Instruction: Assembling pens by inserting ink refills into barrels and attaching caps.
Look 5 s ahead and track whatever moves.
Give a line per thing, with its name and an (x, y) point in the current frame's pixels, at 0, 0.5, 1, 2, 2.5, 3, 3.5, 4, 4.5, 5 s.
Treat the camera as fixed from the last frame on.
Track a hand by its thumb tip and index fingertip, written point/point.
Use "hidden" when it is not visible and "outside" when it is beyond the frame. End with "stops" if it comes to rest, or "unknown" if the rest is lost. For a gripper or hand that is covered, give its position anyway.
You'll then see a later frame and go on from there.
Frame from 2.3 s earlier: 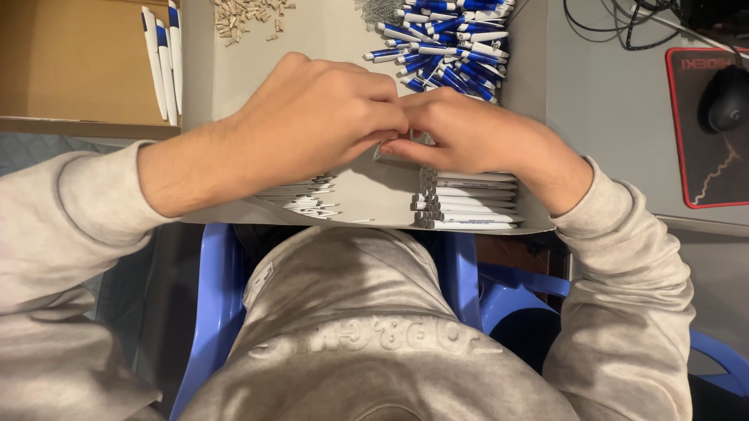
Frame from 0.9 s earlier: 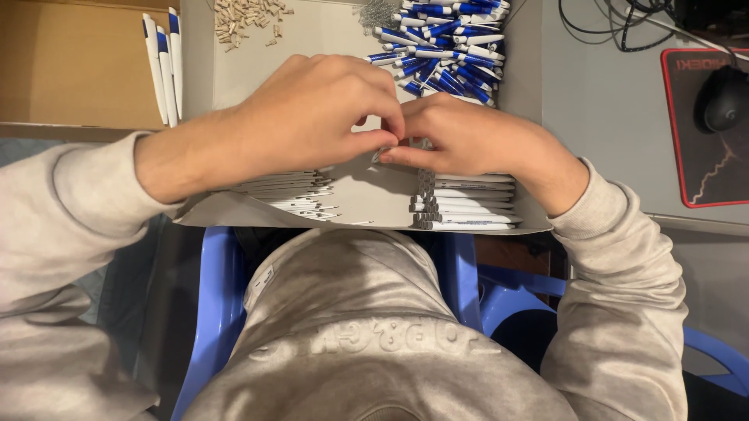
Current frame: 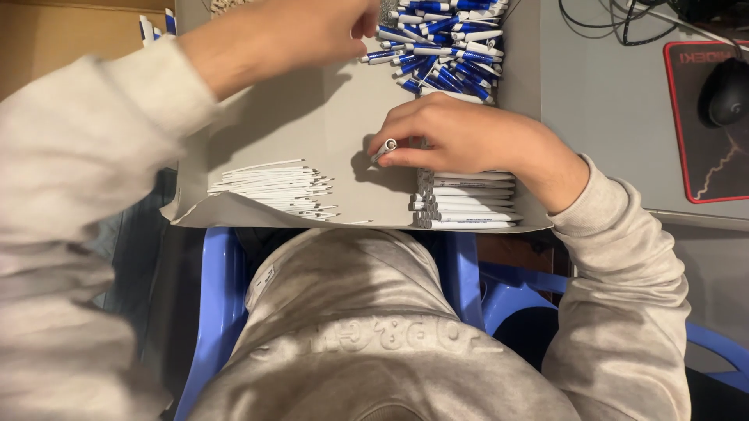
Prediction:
white pen barrel: (385, 149) (386, 144) (390, 122) (381, 117) (379, 122) (381, 127) (379, 130) (391, 128) (399, 177) (406, 149)
blue and white pen cap: (380, 56) (369, 49) (345, 54) (355, 100) (348, 124) (358, 128) (356, 131) (339, 133) (341, 186) (333, 152)
left hand: (355, 48)/(361, 40) (336, 43)/(342, 43) (321, 39)/(322, 37) (328, 93)/(329, 87) (345, 138)/(353, 121) (360, 143)/(350, 132) (365, 145)/(346, 145) (357, 143)/(354, 140) (347, 196)/(358, 167) (341, 148)/(338, 147)
right hand: (382, 166)/(370, 158) (383, 160)/(374, 157) (386, 130)/(396, 145) (383, 129)/(409, 135) (390, 123)/(396, 135) (389, 127)/(395, 142) (385, 124)/(389, 137) (400, 121)/(407, 116) (429, 186)/(399, 173) (446, 177)/(434, 142)

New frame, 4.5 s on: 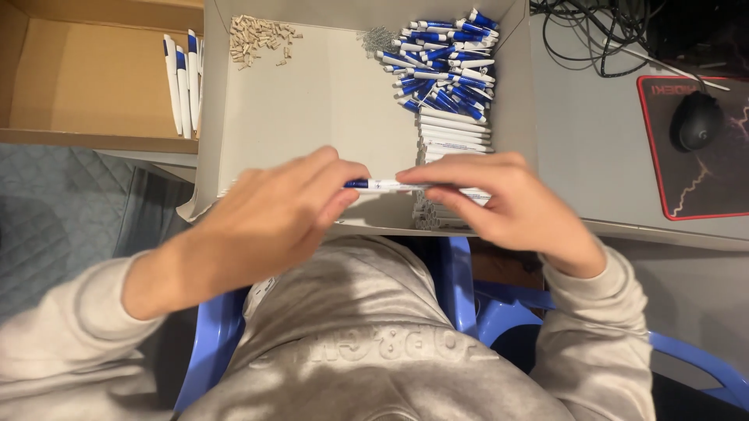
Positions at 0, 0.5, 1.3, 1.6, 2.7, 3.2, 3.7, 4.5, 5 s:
white pen barrel: (400, 186) (407, 162) (405, 156) (404, 154) (411, 157) stops
blue and white pen cap: (356, 185) (348, 156) (346, 159) (342, 156) (349, 156) stops
left hand: (352, 202)/(362, 177) (348, 159)/(345, 159) (347, 168)/(354, 155) (332, 166)/(352, 144) (346, 158)/(352, 152) (347, 158)/(354, 156) stops
right hand: (428, 194)/(401, 182) (443, 188)/(432, 156) (458, 159)/(451, 154) (457, 155)/(450, 156) (463, 157)/(462, 186) (458, 162)/(457, 172) (456, 165)/(448, 158) (460, 161)/(448, 161) (458, 163)/(451, 154)

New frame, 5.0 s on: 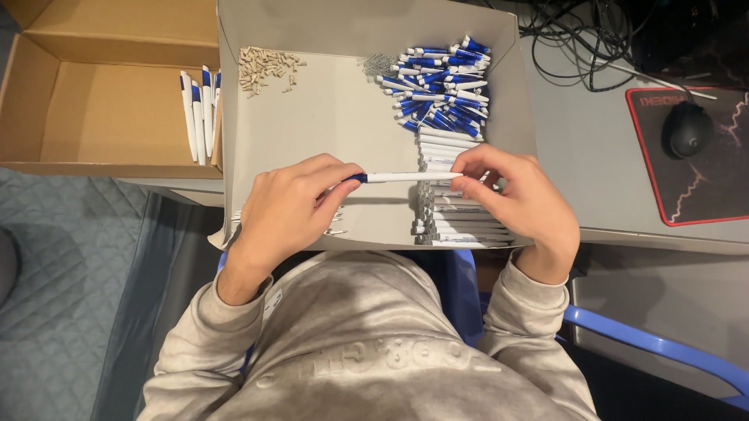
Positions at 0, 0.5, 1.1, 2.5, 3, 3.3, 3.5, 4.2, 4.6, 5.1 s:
white pen barrel: (415, 177) (412, 179) (411, 182) (418, 183) (408, 182) (160, 168) (95, 98) (193, 137) (209, 131) (240, 120)
blue and white pen cap: (357, 178) (358, 178) (354, 181) (358, 183) (339, 188) (61, 160) (108, 137) (198, 93) (206, 93) (220, 93)
left hand: (352, 180)/(363, 176) (350, 179)/(364, 174) (354, 182)/(364, 175) (360, 187)/(368, 180) (348, 195)/(354, 177) (79, 160)/(107, 141) (44, 59)/(57, 41) (198, 80)/(169, 69) (295, 158)/(289, 155) (303, 182)/(304, 181)
right hand: (457, 180)/(451, 171) (456, 177)/(448, 179) (456, 180)/(451, 197) (456, 188)/(456, 202) (459, 182)/(461, 208) (468, 190)/(449, 197) (469, 191)/(450, 198) (455, 196)/(449, 198) (457, 195)/(452, 199) (459, 193)/(448, 193)

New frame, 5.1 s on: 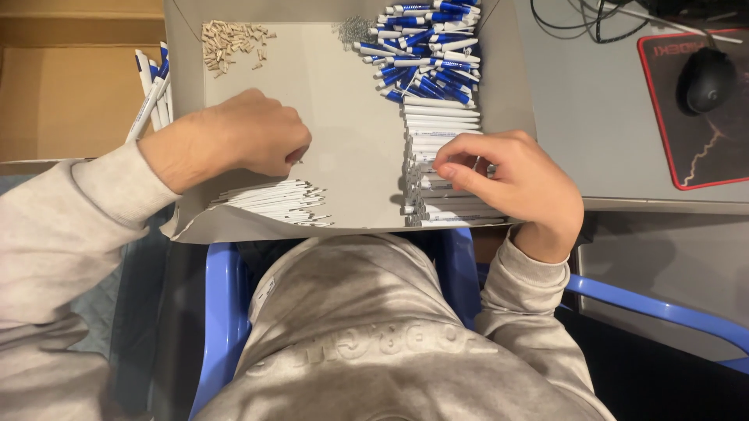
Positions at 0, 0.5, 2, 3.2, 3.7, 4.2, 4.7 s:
thin white ink refill: hidden hidden (361, 33) (407, 114) (408, 129) (408, 141) (425, 153)
left hand: (280, 163)/(282, 162) (319, 44)/(312, 43) (393, 54)/(387, 62) (431, 147)/(425, 155) (418, 125)/(425, 107) (403, 147)/(388, 150) (417, 159)/(403, 157)
right hand: (444, 166)/(433, 167) (444, 170)/(438, 172) (443, 157)/(439, 139) (465, 133)/(454, 153) (464, 136)/(454, 155) (455, 149)/(456, 169) (447, 160)/(448, 169)

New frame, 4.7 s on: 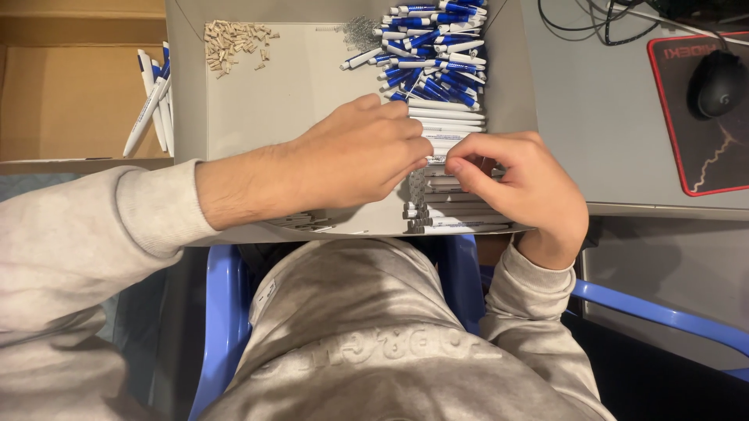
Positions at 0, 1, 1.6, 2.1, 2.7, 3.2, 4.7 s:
thin white ink refill: (429, 158) (315, 109) (311, 124) (309, 143) (306, 143) (308, 139) (306, 131)
small metal spring: (440, 160) (333, 102) (327, 122) (328, 142) (326, 141) (321, 136) (326, 132)
left hand: (421, 164)/(406, 161) (328, 114)/(332, 104) (314, 129)/(320, 123) (319, 146)/(321, 142) (318, 145)/(320, 141) (311, 146)/(314, 136) (290, 134)/(306, 119)
right hand: (452, 165)/(452, 175) (436, 122)/(415, 133) (437, 125)/(440, 129) (456, 125)/(452, 130) (503, 111)/(497, 132) (452, 111)/(473, 117) (434, 117)/(418, 114)

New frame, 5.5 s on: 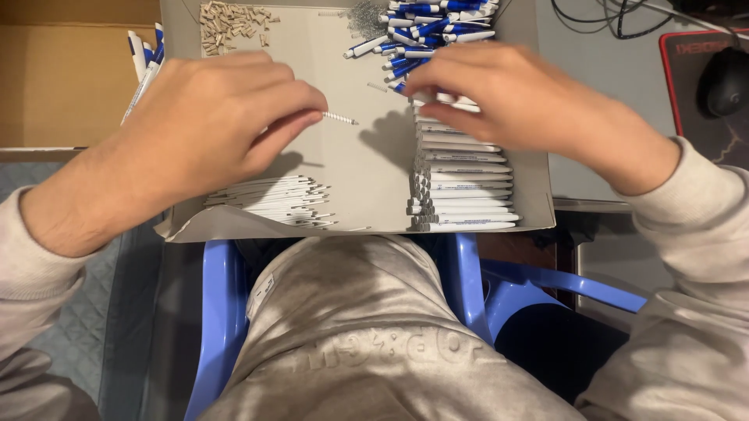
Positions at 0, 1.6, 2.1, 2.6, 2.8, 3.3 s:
white pen barrel: (451, 101) (374, 141) stops
right hand: (424, 112)/(412, 92) (366, 147)/(368, 143) (368, 155)/(366, 150) (369, 155)/(367, 151) (368, 153)/(366, 152) (370, 160)/(370, 151)

